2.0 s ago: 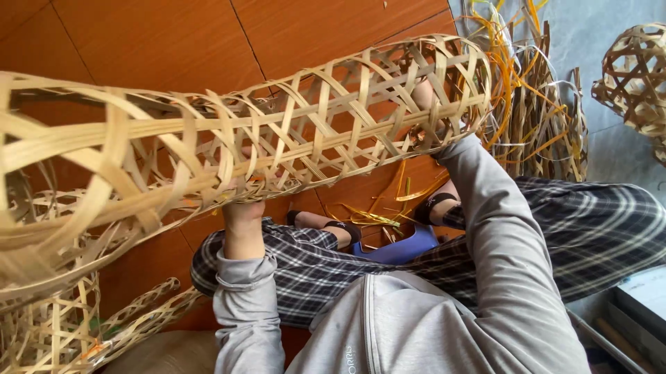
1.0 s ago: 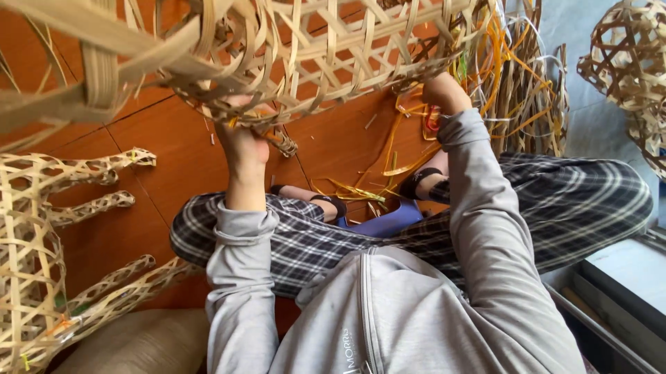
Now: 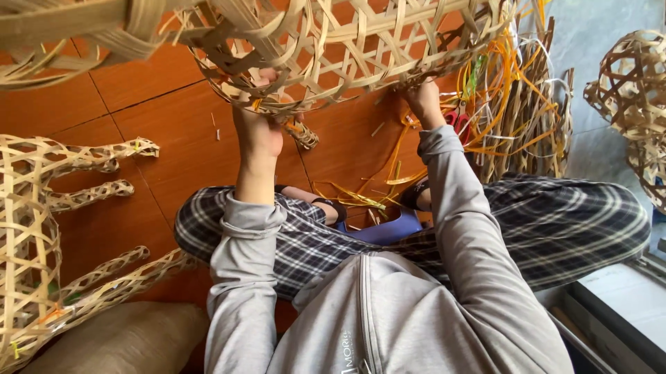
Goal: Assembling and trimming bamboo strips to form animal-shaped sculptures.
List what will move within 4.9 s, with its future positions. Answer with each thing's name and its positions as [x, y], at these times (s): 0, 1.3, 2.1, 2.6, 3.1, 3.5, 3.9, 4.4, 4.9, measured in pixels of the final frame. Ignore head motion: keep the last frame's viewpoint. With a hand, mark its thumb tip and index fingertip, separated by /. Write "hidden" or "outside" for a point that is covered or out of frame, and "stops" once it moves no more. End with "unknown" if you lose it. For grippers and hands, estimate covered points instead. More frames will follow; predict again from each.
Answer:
woven bamboo animal frame: [338, 47] [356, 39] [389, 44] [373, 24] [382, 17] [363, 23] [370, 16] [363, 43] [363, 43]
left hand: [255, 81]/[276, 76] [298, 121]/[294, 114] [291, 2]/outside [267, 11]/[281, 3] [317, 114]/[300, 86] [312, 105]/[305, 97] [316, 108]/[309, 101] [245, 123]/[223, 105] [266, 127]/[248, 112]
right hand: [397, 89]/[405, 76] [411, 93]/[414, 81] [477, 23]/[456, 14] [449, 53]/[448, 35] [425, 61]/[432, 51] [421, 69]/[433, 64] [420, 64]/[434, 46] [368, 156]/[370, 152] [361, 163]/[364, 161]

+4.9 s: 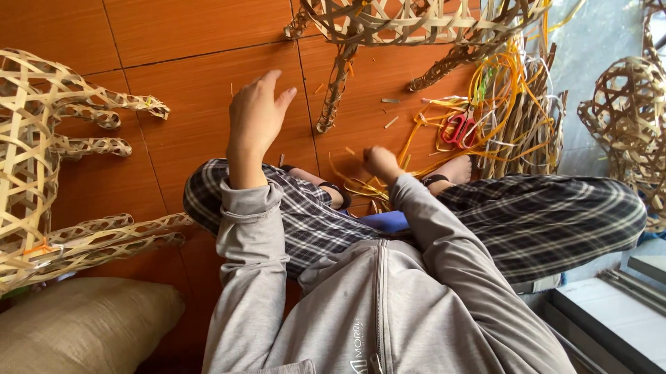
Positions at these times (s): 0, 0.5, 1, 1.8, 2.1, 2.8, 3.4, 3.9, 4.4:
woven bamboo animal frame: [406, 21] [417, 21] [417, 17] [406, 2] stops
yellow tying strip: [362, 185] [366, 168] [366, 168] [360, 170] [359, 166] [396, 152] [426, 118] [349, 174] [336, 176]
left hand: [295, 88]/[279, 73] [338, 45]/[348, 23] [331, 44]/[342, 23] [287, 79]/[292, 84] [345, 109]/[343, 102] [380, 129]/[384, 104] [319, 97]/[320, 100] [356, 125]/[352, 129] [361, 120]/[357, 118]
right hand: [362, 159]/[365, 158] [450, 59]/[477, 35] [449, 58]/[471, 40] [359, 155]/[358, 151] [360, 154]/[361, 150] [368, 137]/[370, 140] [526, 95]/[522, 95] [366, 133]/[369, 114] [369, 124]/[370, 121]

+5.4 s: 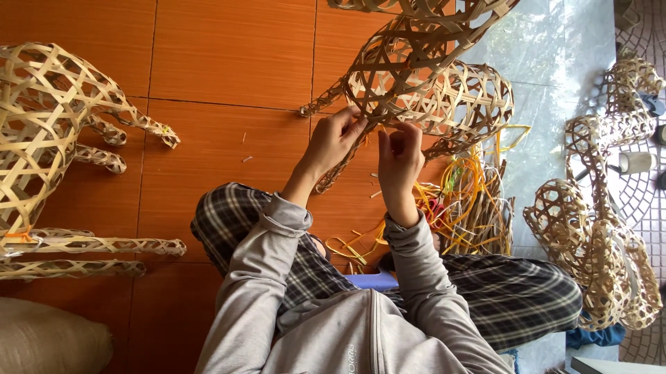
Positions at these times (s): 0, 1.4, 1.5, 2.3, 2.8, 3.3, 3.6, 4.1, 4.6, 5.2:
woven bamboo animal frame: [421, 88] [421, 88] [421, 88] [421, 88] [420, 97] [425, 105] [410, 98] [414, 112] [408, 119] [404, 111]
yellow tying strip: [377, 127] [377, 139] [375, 139] [362, 187] [379, 190] [365, 192] [363, 201] [360, 211] [370, 187] [369, 172]
left hand: [364, 120]/[364, 112] [333, 116]/[333, 117] [338, 120]/[338, 123] [373, 146]/[370, 139] [368, 138]/[369, 133] [353, 129]/[346, 133] [368, 155]/[362, 159] [353, 163]/[349, 160] [362, 168]/[359, 159] [361, 166]/[364, 158]
right hand: [382, 133]/[392, 129] [377, 153]/[384, 138] [376, 150]/[379, 147] [381, 144]/[384, 137] [384, 143]/[383, 127] [394, 146]/[402, 138] [393, 153]/[396, 157] [386, 171]/[388, 173] [368, 188]/[371, 184] [371, 168]/[374, 158]

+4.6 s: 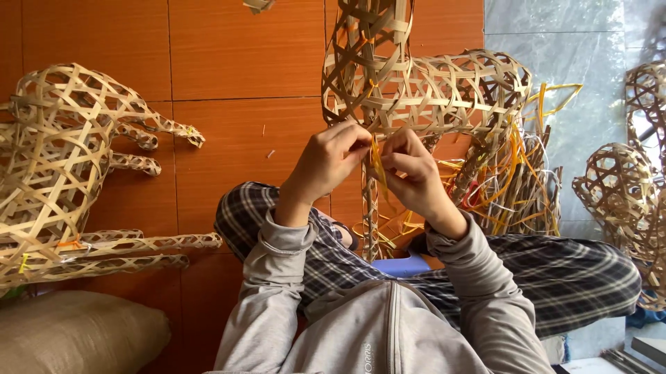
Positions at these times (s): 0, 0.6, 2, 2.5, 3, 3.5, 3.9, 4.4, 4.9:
woven bamboo animal frame: [411, 91] [403, 83] [413, 87] [418, 87] [383, 62] [384, 57] [394, 44] stops
red-handled scissors: [467, 181] [467, 181] [467, 181] [467, 181] [467, 181] [461, 178] [464, 175] [480, 165] [498, 147]
yellow tying strip: [379, 168] [376, 153] [388, 142] [392, 142] [360, 132] [380, 156] [383, 145] stops
left hand: [371, 148]/[366, 140] [368, 147]/[370, 139] [378, 148]/[365, 119] [367, 148]/[362, 145] [375, 135]/[372, 136] [365, 116]/[359, 124] [342, 139]/[335, 132] [472, 323]/[489, 322] outside
right hand: [379, 170]/[382, 165] [380, 148]/[381, 137] [386, 149]/[389, 147] [404, 143]/[409, 145] [365, 175]/[363, 149] [465, 176]/[467, 177] [459, 179]/[477, 174] [472, 164]/[476, 172] [493, 154]/[495, 146]

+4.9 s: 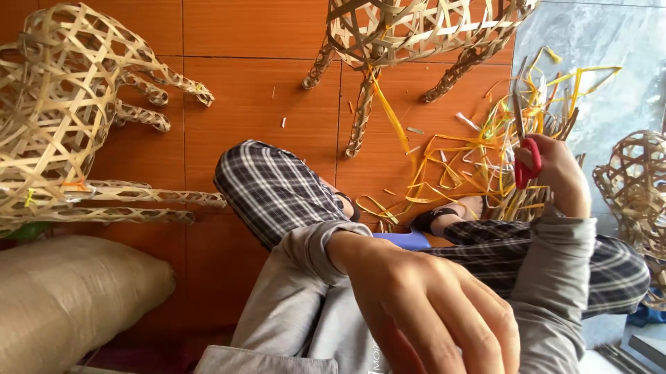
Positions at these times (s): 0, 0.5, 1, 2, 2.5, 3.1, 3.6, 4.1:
woven bamboo animal frame: [416, 26] [416, 26] [416, 26] [416, 26] [416, 26] [449, 35] [459, 37] [457, 52]
red-handled scissors: [523, 143] [555, 113] [481, 144] [404, 157] [404, 180] stops
yellow tying strip: [396, 127] [396, 127] [379, 124] [338, 193] [387, 208] stops
left hand: outside outside [377, 85]/[358, 104] [359, 134]/[350, 119] [342, 112]/[328, 103] [372, 114]/[363, 82] [370, 104]/[368, 83] [368, 96]/[376, 75]
right hand: [518, 150]/[520, 141] [547, 122]/[550, 121] [481, 164]/[481, 154] [395, 173]/[406, 153] [364, 117]/[386, 91] [437, 107]/[438, 80] [440, 102]/[442, 82] [445, 111]/[444, 102]

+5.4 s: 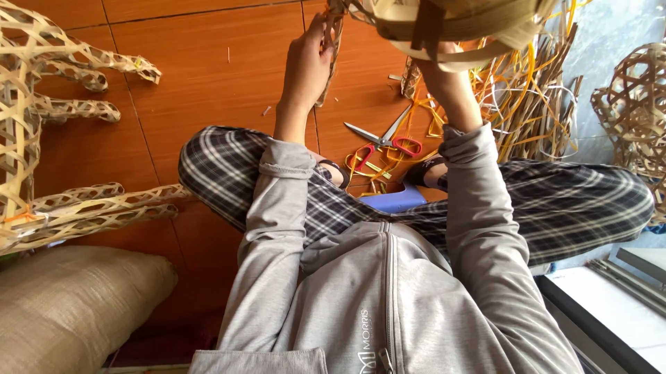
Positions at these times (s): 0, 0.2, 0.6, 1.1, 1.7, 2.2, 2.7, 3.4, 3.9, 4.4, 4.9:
woven bamboo animal frame: [416, 19] [415, 21] [385, 22] outside outside outside outside outside outside outside outside
yellow tying strip: [373, 175] [373, 175] [373, 175] [369, 177] [426, 108] [425, 80] [427, 47] [425, 35] [409, 26] [404, 13] [411, 35]
left hand: [332, 44]/[329, 12] [329, 43]/[328, 18] [321, 38]/[320, 11] [337, 91]/[324, 95] [384, 111]/[386, 123] [389, 122]/[392, 112] [381, 52]/[384, 42] [375, 35]/[376, 30] [377, 33]/outside [372, 23]/[376, 2] [385, 38]/[388, 24]
right hand: [411, 48]/[416, 45] [413, 47]/[413, 37] [404, 61]/[413, 38] [358, 163]/[357, 160] [495, 109]/[488, 106] [435, 87]/[430, 91] [438, 61]/[437, 59] [412, 50]/[421, 31] [397, 35]/[403, 35] [390, 16]/[395, 15] [413, 54]/[435, 30]

